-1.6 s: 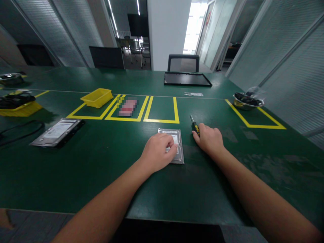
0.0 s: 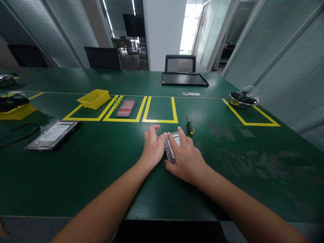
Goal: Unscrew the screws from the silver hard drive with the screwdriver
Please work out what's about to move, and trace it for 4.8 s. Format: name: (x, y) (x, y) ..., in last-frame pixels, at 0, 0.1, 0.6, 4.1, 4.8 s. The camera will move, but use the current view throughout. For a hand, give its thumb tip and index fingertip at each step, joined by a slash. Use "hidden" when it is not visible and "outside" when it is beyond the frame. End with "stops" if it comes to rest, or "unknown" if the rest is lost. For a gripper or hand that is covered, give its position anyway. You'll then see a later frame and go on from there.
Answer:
silver hard drive: (174, 146) (174, 147) (181, 160) hidden hidden
left hand: (163, 133)/(160, 127) (162, 133)/(159, 128) (154, 128)/(155, 127) (182, 151)/(178, 144) (181, 152)/(178, 145)
right hand: (168, 161)/(167, 135) (168, 162)/(167, 135) (183, 181)/(175, 150) unknown

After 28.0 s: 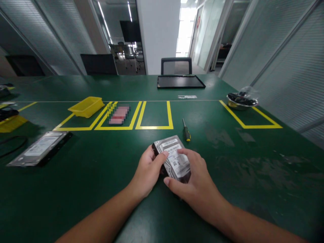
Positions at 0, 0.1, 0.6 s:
silver hard drive: (173, 159) (172, 159) (169, 165)
right hand: (171, 177)/(179, 152) (168, 181)/(177, 153) (168, 191)/(168, 162)

